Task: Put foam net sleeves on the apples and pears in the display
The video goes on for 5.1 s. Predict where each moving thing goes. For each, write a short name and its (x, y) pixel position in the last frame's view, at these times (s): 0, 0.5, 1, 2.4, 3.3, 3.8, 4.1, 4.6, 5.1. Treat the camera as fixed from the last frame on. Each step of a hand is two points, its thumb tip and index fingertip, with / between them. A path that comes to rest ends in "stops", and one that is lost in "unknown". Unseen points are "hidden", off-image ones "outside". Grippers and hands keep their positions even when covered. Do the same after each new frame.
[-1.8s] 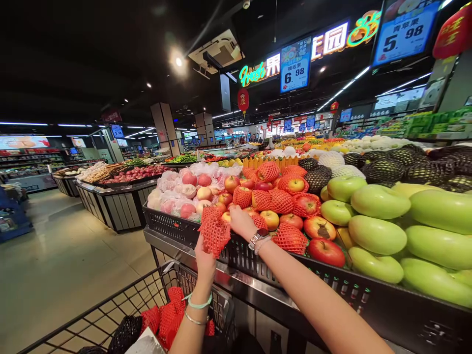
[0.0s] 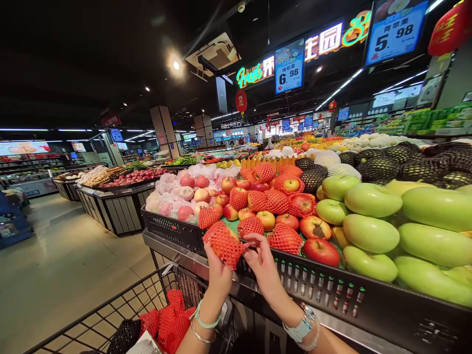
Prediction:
red foam net sleeve: (224, 244) (242, 239) (237, 255) (226, 217) (227, 223) stops
small red-yellow apple: (225, 247) (244, 242) (235, 251) (225, 214) (227, 223) stops
red foam net sleeve: hidden hidden hidden hidden hidden (174, 303) (179, 295) (239, 263) (258, 273)
left hand: (230, 252)/(215, 236) (220, 241)/(229, 240) (232, 258)/(225, 227) (232, 225)/(222, 202) (182, 229)/(187, 225) (190, 304)/(186, 299) (184, 276)/(180, 276) (222, 234)/(225, 244) (238, 268)/(250, 272)
right hand: (241, 251)/(245, 241) (248, 245)/(252, 230) (235, 273)/(235, 237) (263, 220)/(248, 214) (282, 237)/(275, 237) (278, 235)/(272, 238) (279, 237)/(274, 242) (252, 283)/(257, 245) (258, 264)/(249, 247)

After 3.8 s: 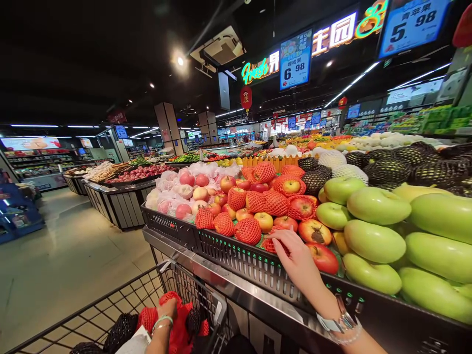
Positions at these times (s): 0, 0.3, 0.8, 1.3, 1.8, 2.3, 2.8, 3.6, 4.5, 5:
red foam net sleeve: (170, 301) (174, 293) (230, 268) (249, 278) (247, 285) (242, 269) (233, 266) (231, 260) (221, 254) (230, 257)
red-yellow apple with dark blemish: (314, 232) (314, 232) (314, 232) (314, 232) (314, 232) (314, 232) (305, 226) (309, 229) (312, 226) (314, 221)
left hand: (185, 302)/(182, 297) (179, 275)/(176, 275) (213, 237)/(217, 247) (226, 274)/(239, 278) (247, 287)/(258, 284) (248, 282)/(250, 262) (247, 282)/(238, 250) (243, 272)/(236, 242) (233, 264)/(225, 238) (242, 268)/(236, 240)
right hand: (272, 239)/(267, 242) (273, 241)/(268, 245) (243, 287)/(250, 250) (251, 268)/(242, 250) (252, 260)/(245, 251) (246, 285)/(250, 275) (294, 228)/(295, 224) (305, 233)/(310, 222) (314, 232)/(324, 226) (316, 230)/(314, 213)

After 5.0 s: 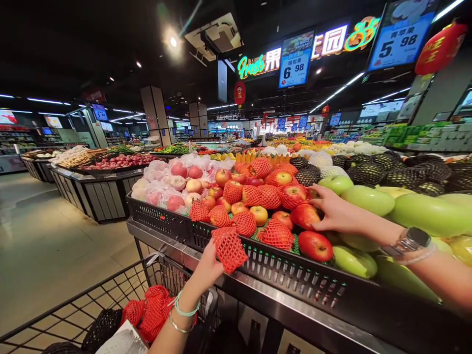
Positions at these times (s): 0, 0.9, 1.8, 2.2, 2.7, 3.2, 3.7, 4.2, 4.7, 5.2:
red foam net sleeve: (229, 249) (234, 250) (253, 276) (263, 284) (248, 258) (251, 260) (248, 261) (254, 266) (277, 265) (269, 278)
red-yellow apple with dark blemish: (305, 215) (311, 221) (278, 264) (272, 283) (254, 261) (256, 264) (254, 266) (259, 271) (284, 267) (271, 271)
red apple in foam net: (294, 196) (294, 196) (294, 196) (294, 196) (286, 212) (293, 215) stops
left hand: (240, 259)/(234, 232) (244, 257)/(242, 235) (264, 294)/(269, 257) (271, 298)/(272, 269) (262, 268)/(247, 240) (265, 273)/(252, 243) (263, 271)/(246, 242) (267, 282)/(249, 245) (272, 296)/(280, 272) (288, 317)/(246, 239)
right hand: (308, 223)/(307, 208) (314, 229)/(307, 206) (281, 278)/(275, 246) (280, 283)/(265, 260) (282, 226)/(274, 207) (284, 243)/(277, 225) (261, 281)/(269, 275) (280, 274)/(282, 278) (296, 269)/(284, 253) (298, 303)/(278, 250)

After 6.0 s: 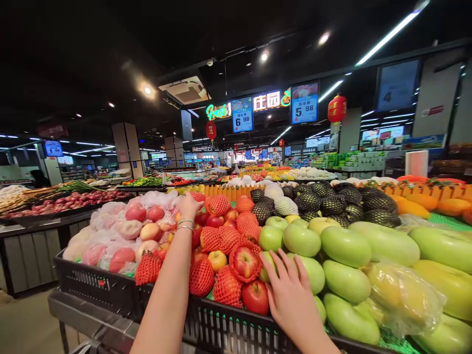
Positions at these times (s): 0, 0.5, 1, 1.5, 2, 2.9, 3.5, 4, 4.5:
green apple: (268, 265) (268, 265) (268, 265) (273, 281) (302, 195) (279, 235) (307, 209) (306, 213) hidden
green apple: (271, 238) (271, 238) (271, 238) (271, 238) (284, 235) (267, 258) (292, 202) (288, 215) hidden
left hand: (202, 202)/(191, 196) (205, 203)/(202, 202) (214, 200)/(215, 192) (283, 251)/(296, 219) (295, 250)/(286, 220) (272, 274)/(270, 219) (302, 207)/(286, 185) (295, 218)/(287, 206) (191, 277)/(194, 259)
right hand: (272, 282)/(261, 256) (276, 287)/(259, 256) (276, 276)/(261, 251) (273, 290)/(269, 263) (297, 205)/(309, 190) (275, 243)/(269, 227) (304, 213)/(305, 208) (306, 219)/(302, 210) (278, 238)/(271, 224)

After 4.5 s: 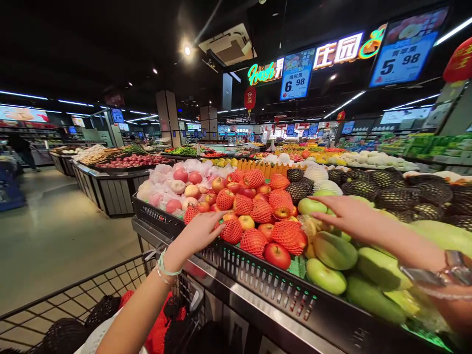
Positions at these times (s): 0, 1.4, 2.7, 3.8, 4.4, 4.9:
large red apple: (277, 256) (277, 256) (277, 256) (276, 262) (226, 332) (233, 330)
red foam net sleeve: hidden (148, 292) (223, 332) (217, 297) (231, 325) (233, 326)
left hand: (226, 225)/(229, 214) (162, 281)/(158, 281) (224, 353)/(231, 340) (217, 315)/(220, 271) (233, 347)/(238, 314) outside/(235, 340)
right hand: (312, 214)/(306, 200) (264, 256)/(259, 257) (244, 319)/(226, 307) (269, 281)/(273, 244) (243, 327)/(224, 304) (246, 334)/(226, 310)

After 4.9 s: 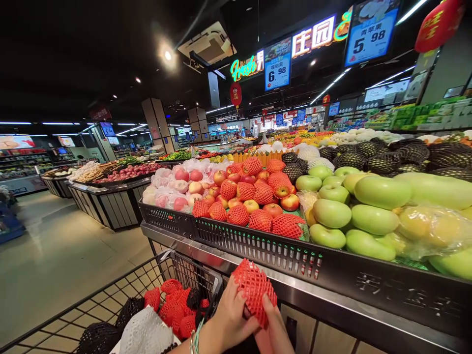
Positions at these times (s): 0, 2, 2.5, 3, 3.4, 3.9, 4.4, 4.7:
large red apple: (254, 294) (292, 204) stops
red foam net sleeve: (254, 291) (291, 204) stops
red foam net sleeve: hidden hidden (223, 265) (235, 278) (244, 277) (232, 291) (213, 261) (214, 262)
right hand: (267, 295)/(246, 282) (284, 209)/(289, 194) (249, 290)/(242, 268) (252, 286)/(241, 288) (247, 272)/(236, 258) (227, 302)/(223, 275) (252, 209)/(254, 207) (245, 207)/(250, 206)

